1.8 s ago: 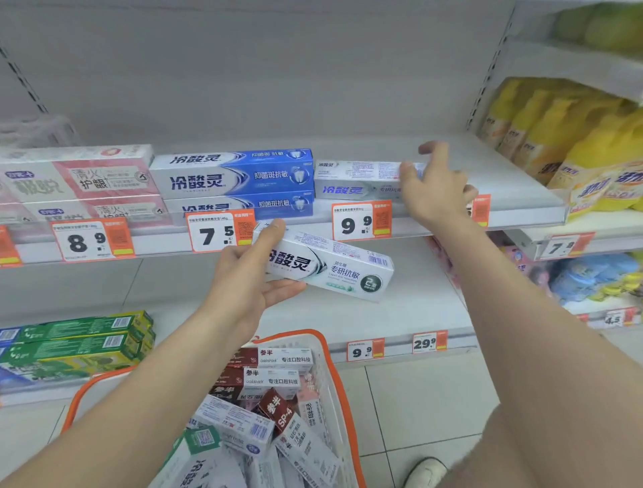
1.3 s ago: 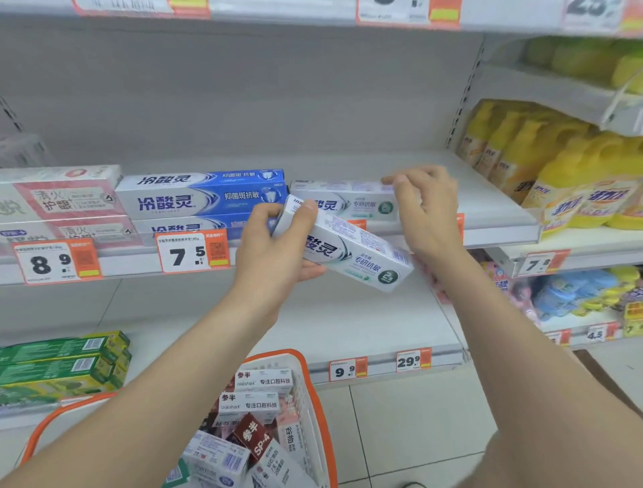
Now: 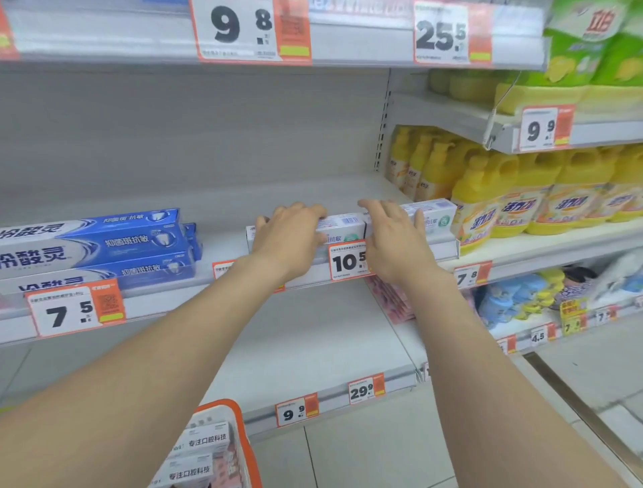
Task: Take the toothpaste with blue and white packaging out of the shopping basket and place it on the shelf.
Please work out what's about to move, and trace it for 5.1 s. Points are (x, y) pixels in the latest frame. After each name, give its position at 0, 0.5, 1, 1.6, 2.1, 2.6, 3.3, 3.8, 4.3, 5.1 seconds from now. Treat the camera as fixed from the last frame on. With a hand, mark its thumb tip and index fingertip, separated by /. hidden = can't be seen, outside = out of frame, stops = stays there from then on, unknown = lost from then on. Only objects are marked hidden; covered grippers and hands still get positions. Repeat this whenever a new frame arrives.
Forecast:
white and green toothpaste box: (309, 234) (360, 193) (370, 204) stops
white and green toothpaste box: (412, 221) (368, 225) (379, 222) stops
white and green toothpaste box: hidden hidden hidden hidden hidden hidden outside outside outside (168, 352)
white and blue toothpaste box: outside outside outside outside outside outside outside outside (46, 452) (241, 217)
left hand: (320, 229)/(323, 216) (359, 202)/(357, 185) (347, 208)/(331, 206) (240, 238)/(248, 231) (112, 264)/(122, 225) (107, 268)/(112, 218) outside outside (14, 433)/(21, 393) (219, 304)/(221, 286)
right hand: (377, 238)/(362, 204) (391, 225)/(384, 204) (401, 228)/(405, 200) (278, 242)/(260, 228) (204, 264)/(195, 259) (201, 261)/(190, 258) outside outside (86, 362)/(111, 349) (288, 191)/(305, 181)

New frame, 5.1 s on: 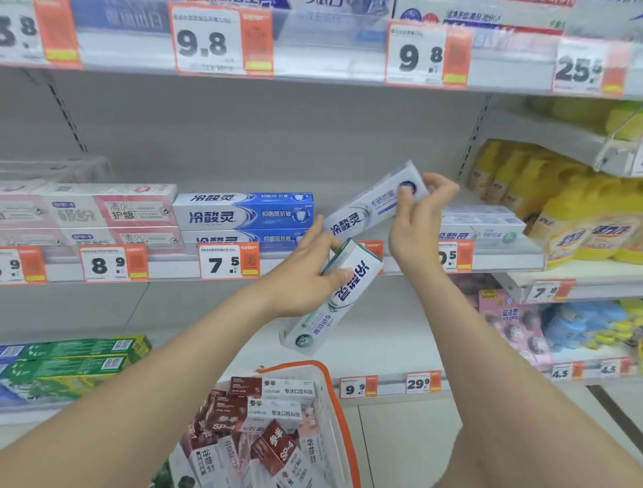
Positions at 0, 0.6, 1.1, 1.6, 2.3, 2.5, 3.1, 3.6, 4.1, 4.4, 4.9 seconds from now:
white and green toothpaste box: (332, 298) (339, 284) (342, 289) (339, 286) (401, 193) (396, 186) (454, 191) (438, 192) (456, 200) (454, 200) (444, 200)
white and blue toothpaste box: (372, 206) (369, 220) (371, 227) (371, 227) (371, 227) (371, 227) (371, 227) (371, 227) (371, 227) (371, 227) (364, 228)
left hand: (350, 273)/(351, 259) (368, 261)/(362, 247) (372, 267)/(364, 252) (371, 262)/(360, 249) (420, 150)/(421, 144) (386, 155)/(385, 160) (426, 190)/(420, 171) (412, 192)/(412, 180) (446, 203)/(435, 202) (433, 199)/(420, 204) (413, 245)/(399, 218)
right hand: (411, 190)/(425, 183) (411, 225)/(407, 201) (435, 232)/(432, 208) (425, 233)/(420, 208) (426, 210)/(424, 182) (428, 212)/(415, 203) (496, 186)/(520, 172) (500, 220)/(509, 206) (501, 215)/(511, 205) (498, 216)/(505, 208) (454, 231)/(442, 211)

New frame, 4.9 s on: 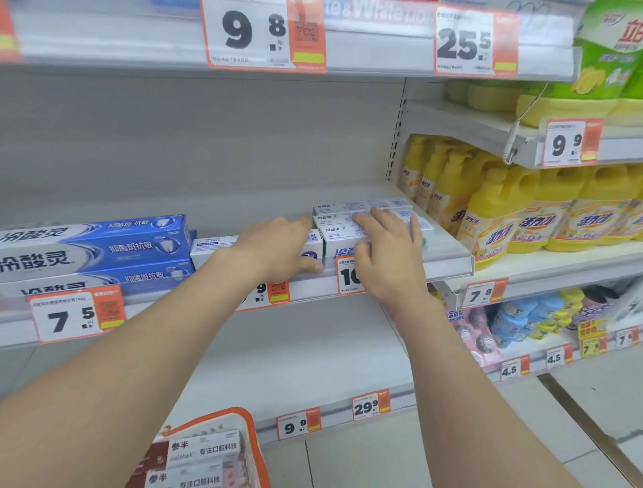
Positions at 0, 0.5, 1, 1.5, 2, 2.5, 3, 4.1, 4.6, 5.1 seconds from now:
white and green toothpaste box: hidden hidden hidden hidden hidden hidden outside outside (31, 461) (106, 405)
white and blue toothpaste box: hidden hidden hidden hidden hidden hidden hidden outside (53, 467) (131, 420)
white shopping basket with orange rim: (201, 455) (201, 455) (201, 455) (201, 455) (201, 455) (201, 455) outside outside stops
left hand: (323, 263)/(309, 232) (332, 236)/(309, 233) (316, 212)/(315, 221) (349, 221)/(345, 209) (200, 410)/(207, 410) outside outside outside outside (78, 328)/(65, 335)
right hand: (367, 243)/(357, 219) (377, 239)/(374, 215) (404, 230)/(406, 211) (400, 232)/(408, 208) (230, 404)/(236, 428) outside outside outside (6, 421)/(41, 355) (94, 344)/(120, 311)

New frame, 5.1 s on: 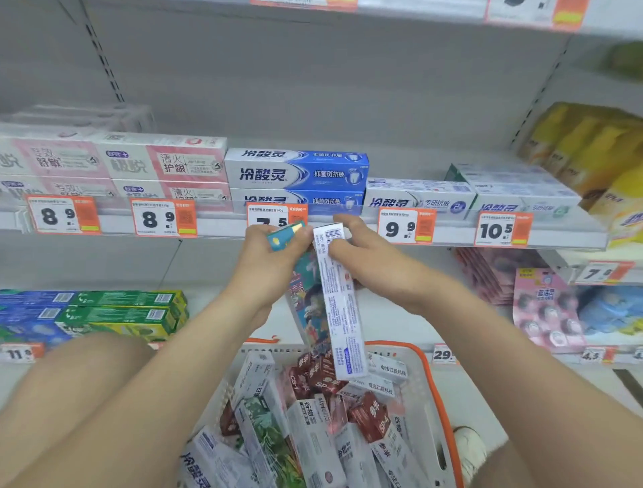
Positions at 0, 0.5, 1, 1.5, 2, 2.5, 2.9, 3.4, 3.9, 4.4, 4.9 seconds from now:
white and green toothpaste box: (304, 290) (318, 313) (312, 293) (316, 276) (345, 288) (385, 289) (379, 285) (379, 274) (378, 259) (414, 250) (553, 159)
white and blue toothpaste box: (340, 300) (374, 309) (373, 314) (437, 236) (363, 243) (412, 189) (426, 147) (413, 163) (413, 179) stops
left hand: (308, 228)/(287, 234) (309, 236)/(304, 248) (302, 239)/(301, 269) (287, 261)/(286, 269) (321, 237)/(332, 254) (373, 249)/(368, 242) (377, 251)/(366, 267) (374, 239)/(369, 258) (347, 205)/(354, 233) (413, 253)/(410, 229) (518, 155)/(532, 131)
right hand: (327, 240)/(327, 223) (330, 259)/(344, 243) (346, 253)/(364, 239) (487, 191)/(496, 188) (415, 259)/(419, 239) (410, 208)/(427, 162) (420, 156)/(393, 115) (405, 166)/(382, 134) (401, 173)/(384, 167) (434, 264)/(424, 224) (577, 173)/(625, 156)

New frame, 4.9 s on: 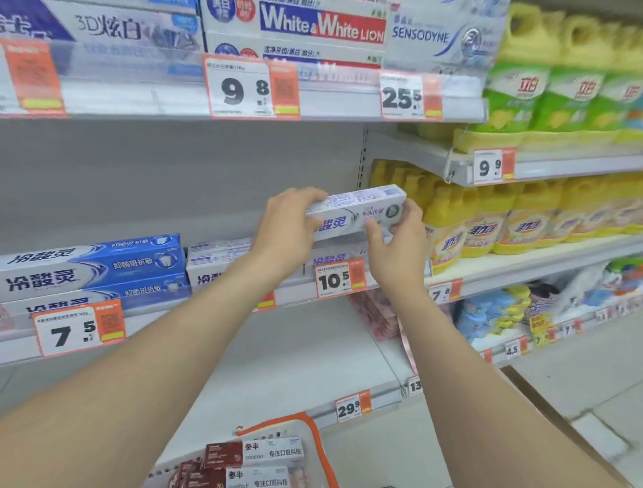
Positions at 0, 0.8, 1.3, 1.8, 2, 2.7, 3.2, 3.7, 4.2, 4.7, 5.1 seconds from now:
white and green toothpaste box: (354, 211) (346, 224) stops
white and blue toothpaste box: outside outside outside outside outside outside outside (97, 413) (107, 397) (157, 375) (158, 373)
white and blue toothpaste box: outside outside outside outside outside outside (100, 443) (147, 301) (167, 318) (219, 193) (227, 232)
left hand: (313, 215)/(321, 193) (251, 322)/(262, 318) outside outside outside outside (27, 434)/(44, 421) (111, 353)/(128, 317) (134, 337)/(149, 316) (185, 330)/(194, 323) (185, 328)/(195, 320)
right hand: (370, 221)/(402, 202) (269, 376)/(272, 360) outside outside outside outside/(110, 486) (135, 342)/(156, 333) (212, 286)/(223, 291) (152, 310)/(182, 279) (244, 212)/(208, 177) (233, 231)/(219, 227)

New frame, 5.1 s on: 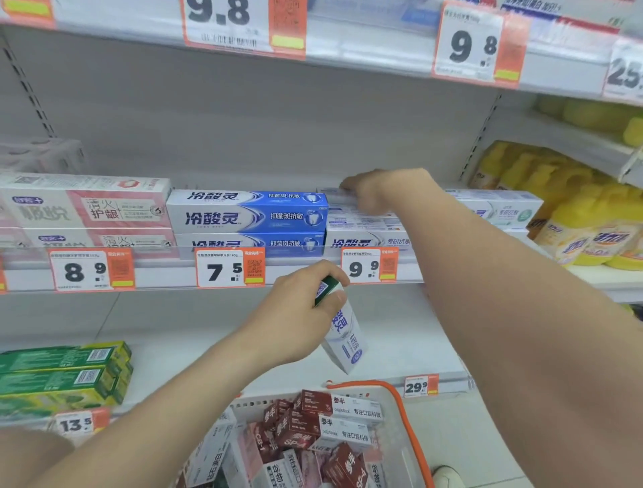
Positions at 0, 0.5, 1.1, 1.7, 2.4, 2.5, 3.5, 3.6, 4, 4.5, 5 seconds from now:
white and blue toothpaste box: (340, 327) (350, 275) (392, 183) (389, 208) (388, 211) (388, 212) (383, 212) stops
white shopping basket with orange rim: (296, 448) (296, 448) (296, 448) (296, 448) (296, 448) (296, 448) (296, 448) (296, 448) outside outside outside
left hand: (341, 288)/(349, 282) (322, 247)/(326, 239) (368, 166)/(372, 139) (345, 199)/(352, 181) (366, 227)/(379, 194) (368, 224)/(379, 192) (357, 352)/(357, 336) (341, 383)/(340, 363) (296, 418)/(284, 387) (331, 427)/(311, 393) (401, 428)/(399, 376)
right hand: (363, 198)/(343, 191) (384, 231)/(359, 229) (418, 191)/(413, 166) (455, 233)/(449, 182) (441, 224)/(446, 184) (441, 225)/(446, 184) (388, 361)/(385, 352) (385, 395)/(390, 400) (394, 428)/(391, 401) (447, 464)/(422, 391) (467, 381)/(471, 354)

